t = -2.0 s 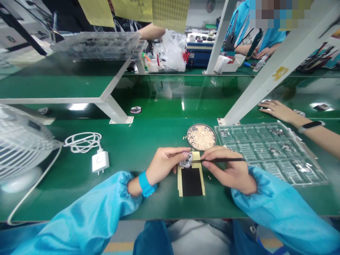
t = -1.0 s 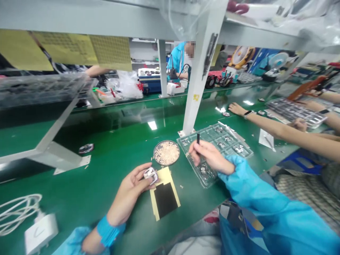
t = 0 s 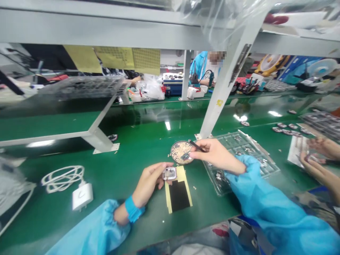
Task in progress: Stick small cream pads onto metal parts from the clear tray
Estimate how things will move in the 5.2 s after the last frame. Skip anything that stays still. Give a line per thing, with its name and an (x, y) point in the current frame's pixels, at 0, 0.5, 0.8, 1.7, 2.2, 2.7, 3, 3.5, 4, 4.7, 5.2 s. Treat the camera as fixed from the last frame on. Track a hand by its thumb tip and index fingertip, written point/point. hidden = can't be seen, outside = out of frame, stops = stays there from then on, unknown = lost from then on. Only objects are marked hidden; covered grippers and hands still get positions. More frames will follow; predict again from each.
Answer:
black tweezers: (198, 147) (186, 162) (186, 161) (185, 161) (184, 163) (183, 162) (185, 161) (185, 163) (187, 159) (185, 170) (192, 149)
purple and white housing: (169, 174) (171, 168) (173, 168) (173, 169) (173, 169) (175, 168) (176, 168) (176, 170) (175, 170) (173, 171) (166, 155)
small metal part: (186, 157) (174, 167) (174, 168) (174, 169) (173, 169) hidden hidden hidden hidden hidden hidden
left hand: (168, 164)/(173, 165) (173, 174)/(173, 160) (175, 175)/(173, 161) (175, 174)/(175, 162) (177, 173)/(176, 163) (176, 173)/(177, 162) (178, 174)/(178, 162) (178, 174)/(180, 165) (174, 174)/(175, 167) (172, 175)/(175, 167) (165, 154)/(166, 149)
right hand: (191, 156)/(193, 154) (176, 170)/(179, 171) (177, 169)/(179, 170) (177, 168)/(181, 172) (175, 172)/(176, 166) (175, 168)/(176, 168) (176, 168)/(178, 168) (176, 170)/(180, 172) (177, 168)/(179, 162) (179, 174)/(176, 171) (189, 151)/(188, 153)

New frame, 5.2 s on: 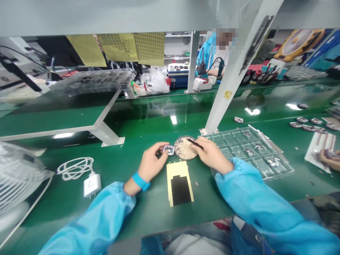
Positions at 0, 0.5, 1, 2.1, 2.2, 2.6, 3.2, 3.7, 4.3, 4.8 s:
black tweezers: (196, 145) (221, 151) hidden (189, 159) (188, 160) (188, 162) (192, 162) (193, 161) (193, 160) (191, 157)
purple and white housing: (168, 150) (136, 132) stops
purple and white housing: (239, 120) (239, 120) (237, 118) (168, 170) (170, 172) (171, 171) (170, 170) (171, 169) (171, 167) (170, 165)
left hand: (168, 149)/(169, 143) (160, 142)/(157, 133) (161, 148)/(160, 140) (175, 167)/(177, 163) (176, 168)/(178, 165) (175, 169)/(178, 166) (175, 167)/(178, 164) (176, 168)/(178, 162) (174, 163)/(178, 158) (173, 161)/(176, 157)
right hand: (193, 147)/(192, 149) (217, 151)/(217, 151) (236, 122)/(238, 115) (187, 158)/(186, 160) (185, 161)/(185, 161) (185, 161)/(185, 162) (187, 165)/(184, 163) (188, 164)/(185, 162) (188, 163)/(186, 161) (188, 159)/(186, 160)

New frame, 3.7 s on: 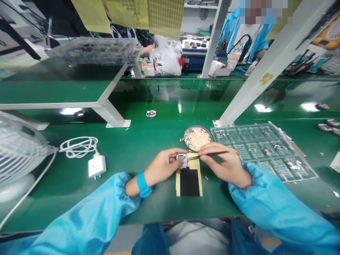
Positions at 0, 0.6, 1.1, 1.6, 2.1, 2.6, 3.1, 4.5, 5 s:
black tweezers: (209, 154) (209, 154) (207, 150) (252, 140) (273, 140) (227, 144) (205, 148) (200, 151) (202, 148)
purple and white housing: (182, 161) (182, 158) (182, 157) (186, 156) (189, 166) (181, 164) (186, 153) (192, 156) (192, 155)
small metal part: hidden hidden hidden hidden hidden (217, 147) (187, 154) (190, 155) hidden
left hand: (187, 159)/(188, 153) (186, 154)/(188, 149) (184, 152)/(186, 147) (188, 156)/(181, 147) (193, 163)/(187, 158) (186, 154)/(184, 156) (183, 158)/(184, 142) (187, 155)/(190, 148) (185, 161)/(182, 148)
right hand: (202, 158)/(200, 155) (202, 157)/(201, 154) (203, 152)/(200, 152) (248, 142)/(236, 147) (268, 150)/(270, 149) (222, 146)/(222, 143) (190, 155)/(192, 160) (187, 158)/(187, 152) (187, 161)/(192, 156)

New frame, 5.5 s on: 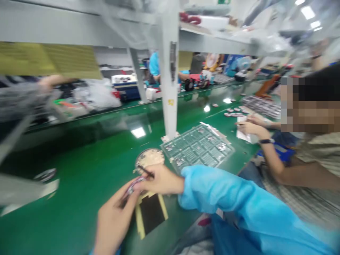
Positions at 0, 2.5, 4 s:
black tweezers: (147, 172) (147, 183) (149, 180)
purple and white housing: (135, 186) (137, 194) (137, 193)
left hand: (140, 189)/(136, 181) (143, 194)/(148, 185) (138, 188)/(143, 185)
right hand: (130, 196)/(142, 186) (144, 189)/(140, 186) (144, 187)/(137, 185)

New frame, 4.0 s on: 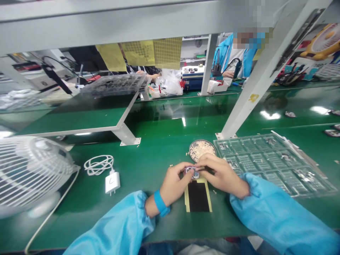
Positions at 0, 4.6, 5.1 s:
purple and white housing: (192, 173) (147, 132) (147, 132)
left hand: (194, 170)/(196, 168) (173, 145)/(177, 144) (172, 145)/(177, 144)

